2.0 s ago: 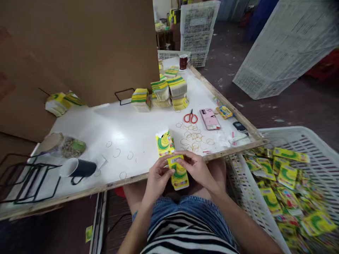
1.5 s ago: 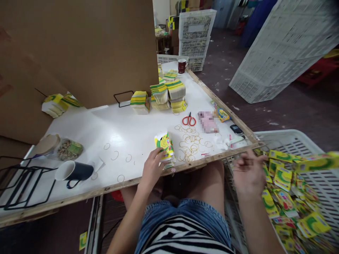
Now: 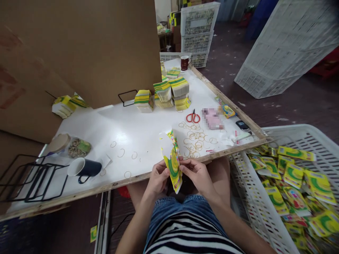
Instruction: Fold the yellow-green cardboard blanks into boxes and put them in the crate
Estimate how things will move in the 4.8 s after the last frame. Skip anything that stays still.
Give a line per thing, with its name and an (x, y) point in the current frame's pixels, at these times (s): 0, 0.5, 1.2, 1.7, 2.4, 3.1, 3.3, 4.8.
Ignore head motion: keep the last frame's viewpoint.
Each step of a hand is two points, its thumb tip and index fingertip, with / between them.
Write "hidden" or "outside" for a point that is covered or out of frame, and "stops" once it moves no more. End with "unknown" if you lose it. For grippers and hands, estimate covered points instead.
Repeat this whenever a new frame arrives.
yellow-green cardboard box: (174, 169) (172, 170) (170, 173) (169, 176) (167, 174) (172, 164) (174, 167) (186, 172)
left hand: (170, 171)/(176, 164) (168, 170)/(175, 161) (170, 171)/(175, 163) (169, 174)/(176, 169) (166, 172)/(164, 166) (169, 166)/(160, 156) (170, 170)/(161, 154) (183, 170)/(186, 161)
right hand: (179, 167)/(179, 165) (181, 166)/(180, 153) (178, 169)/(170, 165) (179, 167)/(172, 170) (175, 166)/(168, 165) (175, 162)/(175, 157) (180, 164)/(177, 152) (193, 164)/(189, 162)

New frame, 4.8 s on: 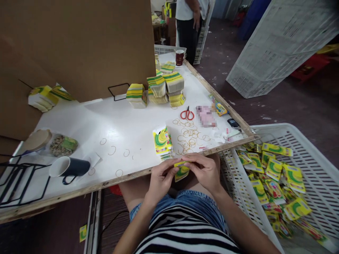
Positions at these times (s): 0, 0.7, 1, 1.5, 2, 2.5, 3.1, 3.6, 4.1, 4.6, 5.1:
yellow-green cardboard box: (162, 140) (170, 145) (170, 159) (166, 167) (169, 162) (175, 178) (173, 171) (174, 170) (183, 173) hidden hidden
left hand: (177, 168)/(181, 159) (161, 162)/(169, 156) (162, 165)/(159, 153) (160, 171)/(167, 162) (166, 163)/(161, 156) (171, 178)/(168, 165) (171, 169)/(170, 157) (174, 169)/(172, 156) (181, 170)/(179, 159) (161, 149)/(156, 142) (161, 151)/(163, 150)
right hand: (188, 162)/(183, 160) (187, 150)/(180, 154) (180, 158)/(179, 157) (174, 165)/(174, 163) (172, 165)/(175, 169) (177, 165)/(175, 168) (177, 167)/(173, 156) (177, 164)/(175, 157) (183, 161)/(179, 159) (235, 148)/(233, 144) (189, 156)/(185, 156)

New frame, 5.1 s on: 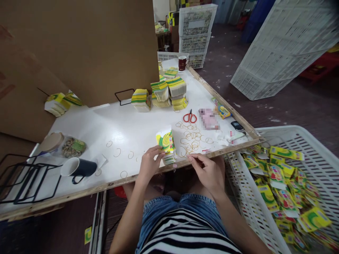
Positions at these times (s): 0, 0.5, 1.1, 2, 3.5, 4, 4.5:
yellow-green cardboard box: (166, 142) (169, 163) (170, 165) (167, 171) (179, 171) (183, 175) (184, 177)
left hand: (164, 153)/(166, 152) (162, 165)/(163, 154) (171, 170)/(175, 159) (161, 165)/(171, 165) (174, 165)/(176, 161) (177, 174)/(172, 156) (179, 174)/(174, 158)
right hand: (191, 158)/(187, 158) (178, 165)/(177, 164) (173, 169)/(173, 166) (175, 166)/(170, 154) (180, 162)/(181, 169) (185, 165)/(180, 158) (185, 160)/(182, 156)

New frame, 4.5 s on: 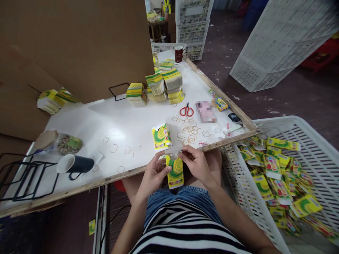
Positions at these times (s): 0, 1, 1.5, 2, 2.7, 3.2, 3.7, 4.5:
yellow-green cardboard box: (161, 136) (161, 136) (161, 136) (160, 136) (160, 137) (159, 136) (161, 158) (162, 164)
left hand: (173, 168)/(169, 152) (170, 164)/(168, 151) (176, 161)/(177, 154) (162, 151)/(163, 147) (162, 149)/(162, 146) (161, 148)/(165, 146) (154, 157)/(162, 153) (162, 164)/(168, 155)
right hand: (180, 153)/(176, 149) (174, 159)/(171, 150) (181, 156)/(177, 154) (255, 136)/(257, 130) (173, 150)/(170, 153) (173, 148)/(169, 152) (166, 163)/(165, 161) (171, 158)/(165, 157)

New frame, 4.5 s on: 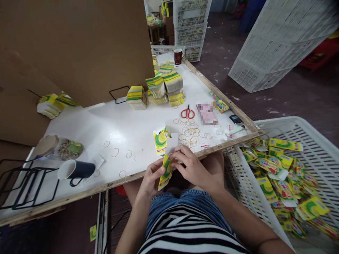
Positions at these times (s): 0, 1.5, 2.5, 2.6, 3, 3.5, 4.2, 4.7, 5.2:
yellow-green cardboard box: (166, 169) (175, 169) (180, 171) (179, 172) (197, 154) hidden hidden hidden hidden
yellow-green cardboard box: (160, 140) (160, 140) (160, 140) (160, 140) (160, 140) (162, 141) (165, 167) (164, 172) (160, 177)
left hand: (166, 169)/(172, 159) (174, 168)/(171, 156) (178, 167)/(176, 156) (177, 165)/(178, 158) (175, 163)/(175, 152) (161, 154)/(163, 151) (156, 164)/(164, 157) (157, 169)/(164, 169) (160, 167)/(167, 166)
right hand: (174, 163)/(168, 161) (180, 159)/(175, 158) (179, 160)/(176, 156) (181, 161)/(178, 158) (209, 156)/(205, 155) (198, 151)/(195, 150) (174, 165)/(175, 162) (172, 165)/(168, 153) (169, 168)/(170, 164)

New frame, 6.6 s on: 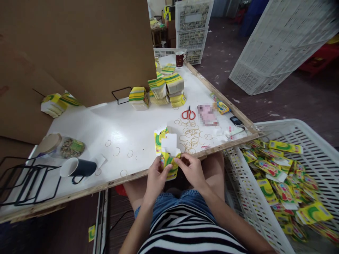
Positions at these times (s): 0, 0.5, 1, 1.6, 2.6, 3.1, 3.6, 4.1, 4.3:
yellow-green cardboard box: (169, 162) (171, 162) (178, 177) (176, 168) (199, 159) hidden hidden hidden hidden
yellow-green cardboard box: (160, 138) (160, 138) (160, 138) (160, 138) (160, 138) (163, 140) (174, 162) (173, 170) (172, 171)
left hand: (172, 164)/(169, 160) (169, 166)/(159, 151) (175, 178)/(170, 160) (175, 169)/(172, 155) (174, 159)/(175, 149) (160, 153)/(165, 149) (166, 164)/(171, 156) (167, 168)/(174, 162) (168, 170)/(175, 163)
right hand: (175, 159)/(176, 162) (177, 163)/(177, 151) (180, 162)/(179, 164) (180, 164)/(177, 155) (210, 152)/(206, 150) (196, 151)/(193, 154) (179, 162)/(179, 163) (177, 164)/(172, 154) (178, 163)/(176, 160)

